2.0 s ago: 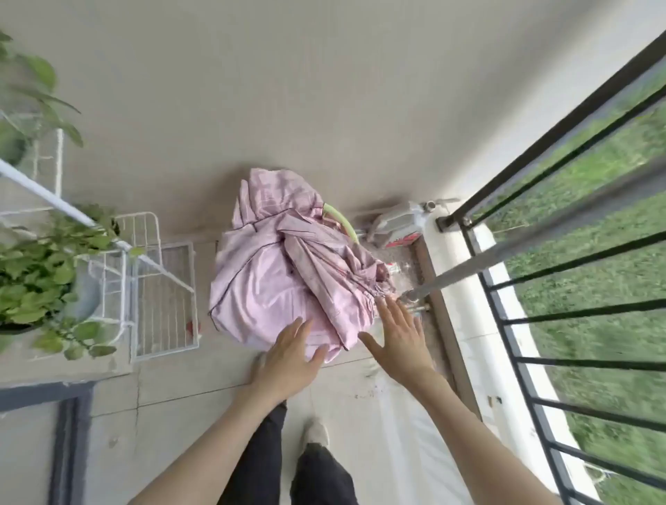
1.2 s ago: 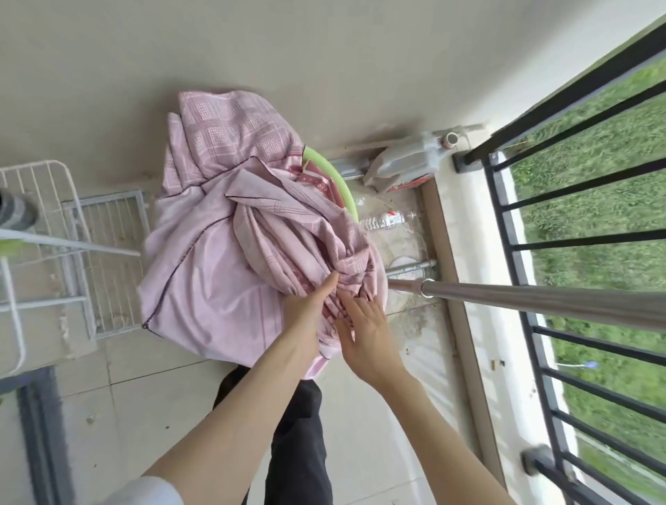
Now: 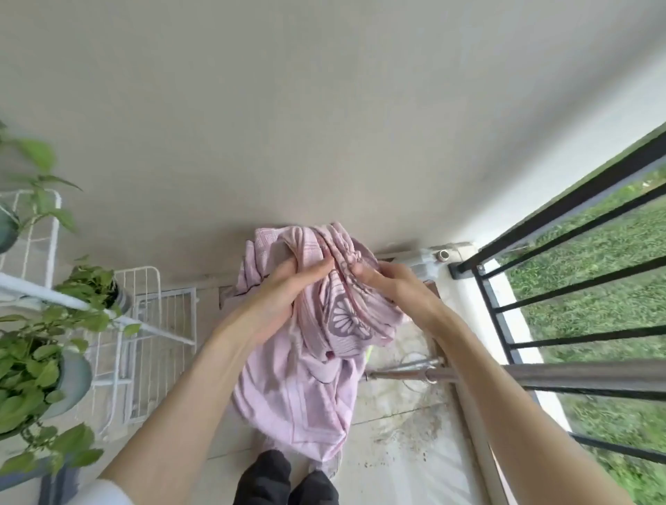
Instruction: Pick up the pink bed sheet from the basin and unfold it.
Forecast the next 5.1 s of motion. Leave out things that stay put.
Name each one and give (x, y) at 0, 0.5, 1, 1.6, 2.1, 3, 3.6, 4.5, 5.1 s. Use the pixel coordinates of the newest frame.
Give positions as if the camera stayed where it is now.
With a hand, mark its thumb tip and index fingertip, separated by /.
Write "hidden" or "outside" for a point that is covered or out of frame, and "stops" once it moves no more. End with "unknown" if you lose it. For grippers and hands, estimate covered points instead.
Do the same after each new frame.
pink patterned bed sheet: (310, 333) (318, 212) hidden hidden hidden hidden hidden hidden hidden

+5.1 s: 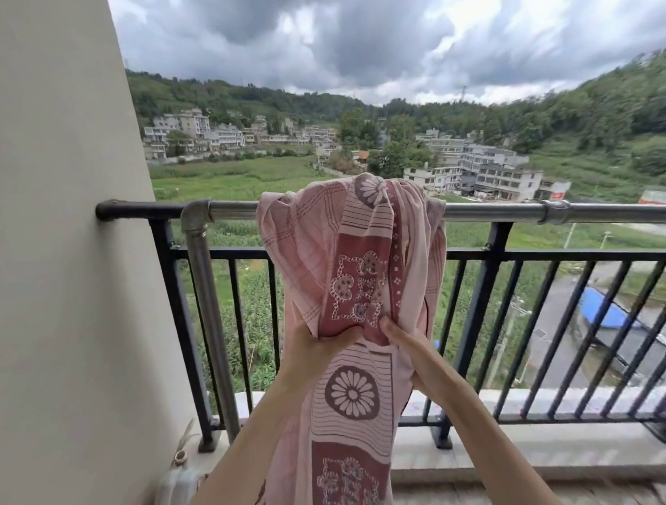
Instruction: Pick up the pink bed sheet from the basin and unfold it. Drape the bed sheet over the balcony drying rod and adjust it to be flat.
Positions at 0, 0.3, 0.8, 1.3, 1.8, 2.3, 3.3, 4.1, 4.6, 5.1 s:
pink patterned bed sheet: (351, 333) (361, 346) (370, 369) (360, 370) (363, 360) (361, 324) (347, 301) (410, 307) (401, 307) (374, 289)
left hand: (361, 332)/(355, 315) (358, 320)/(350, 310) (376, 410)/(371, 382) (359, 437)/(350, 419) (328, 390)/(320, 365) (246, 203)/(272, 214) (367, 225)/(370, 192) (401, 226)/(411, 227) (454, 235)/(428, 204) (471, 213)/(418, 208)
right hand: (371, 323)/(359, 314) (372, 317)/(379, 323) (386, 387)/(378, 370) (416, 436)/(419, 442) (432, 361)/(465, 330) (314, 208)/(314, 176) (467, 211)/(475, 213) (458, 200)/(436, 201) (425, 204)/(414, 192) (435, 189)/(429, 185)

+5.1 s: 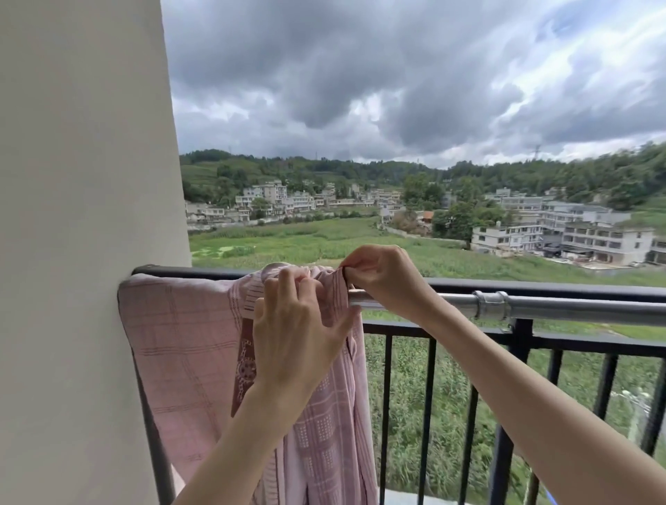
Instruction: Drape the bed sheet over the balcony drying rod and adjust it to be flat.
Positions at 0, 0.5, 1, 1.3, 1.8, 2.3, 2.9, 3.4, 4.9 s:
pink patterned bed sheet: (245, 380) (367, 384) (460, 388) (568, 389) outside outside hidden hidden hidden
left hand: (362, 302)/(319, 292) (369, 239)/(377, 247) (484, 250)/(471, 253) (564, 219)/(558, 217) outside outside outside outside unknown
right hand: (341, 273)/(336, 268) (361, 254)/(361, 257) (476, 262)/(467, 262) (546, 220)/(529, 237) outside outside outside outside outside

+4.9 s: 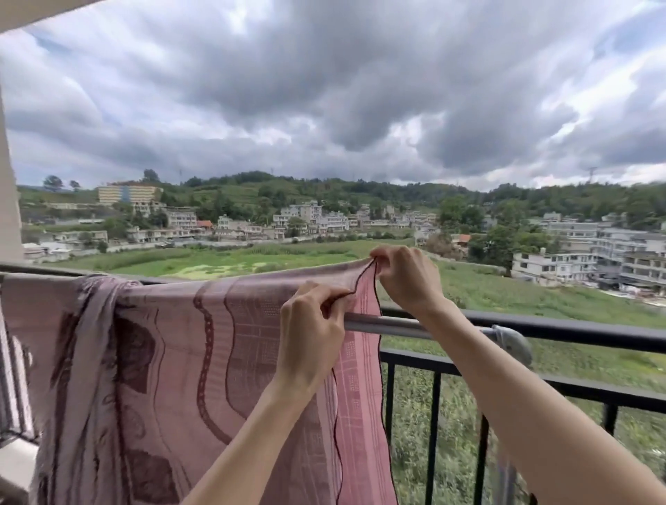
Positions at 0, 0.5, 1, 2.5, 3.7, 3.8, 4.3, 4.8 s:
pink patterned bed sheet: (198, 385) (337, 421) (321, 441) (176, 363) (56, 323) (41, 312) outside outside
left hand: (345, 294)/(351, 285) (529, 330)/(534, 320) (350, 340)/(355, 331) (81, 266)/(79, 277) (21, 245)/(14, 252) outside outside outside
right hand: (383, 256)/(367, 251) (540, 278)/(512, 267) (364, 301)/(357, 294) (183, 287)/(200, 292) (20, 265)/(45, 250) (8, 249)/(30, 241) outside outside

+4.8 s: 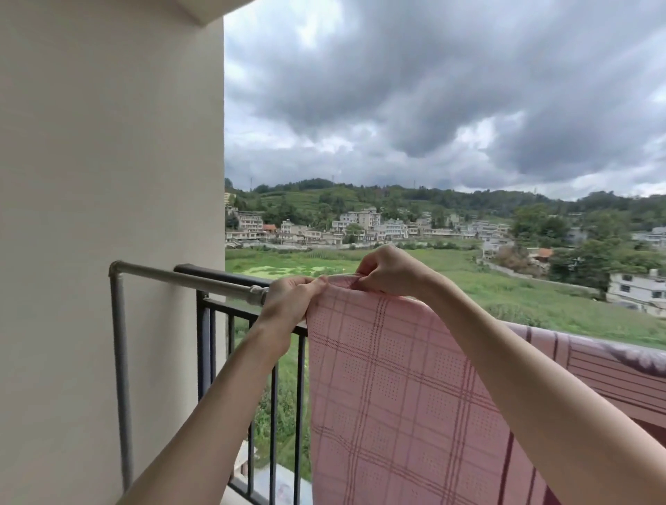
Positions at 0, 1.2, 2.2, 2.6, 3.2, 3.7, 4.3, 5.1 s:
pink patterned bed sheet: (458, 406) (169, 302) (166, 321) (179, 332) (386, 473) (386, 473) hidden hidden
left hand: (326, 277)/(332, 291) (119, 227)/(121, 229) (111, 247)/(111, 251) (160, 269)/(171, 269) (359, 347)/(375, 310) outside unknown
right hand: (348, 284)/(350, 285) (142, 228)/(144, 225) (112, 251)/(122, 260) (160, 267)/(176, 276) (433, 398)/(460, 349) outside unknown

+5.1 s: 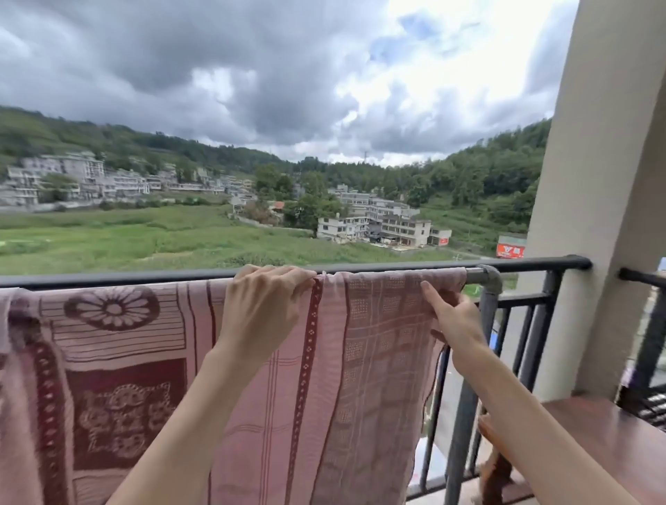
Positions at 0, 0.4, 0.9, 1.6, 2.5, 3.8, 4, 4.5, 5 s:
pink patterned bed sheet: (250, 390) (305, 387) (357, 418) (385, 425) (443, 394) (365, 420) (346, 434) outside outside
left hand: (305, 284)/(309, 276) (377, 273)/(377, 270) (464, 290)/(446, 265) (502, 298)/(487, 275) (531, 288)/(537, 294) (491, 499)/(459, 488) outside unknown
right hand: (421, 281)/(433, 291) (458, 286)/(449, 297) (521, 257)/(520, 262) (502, 287)/(486, 272) (486, 295)/(483, 293) (508, 495)/(498, 490) outside outside unknown

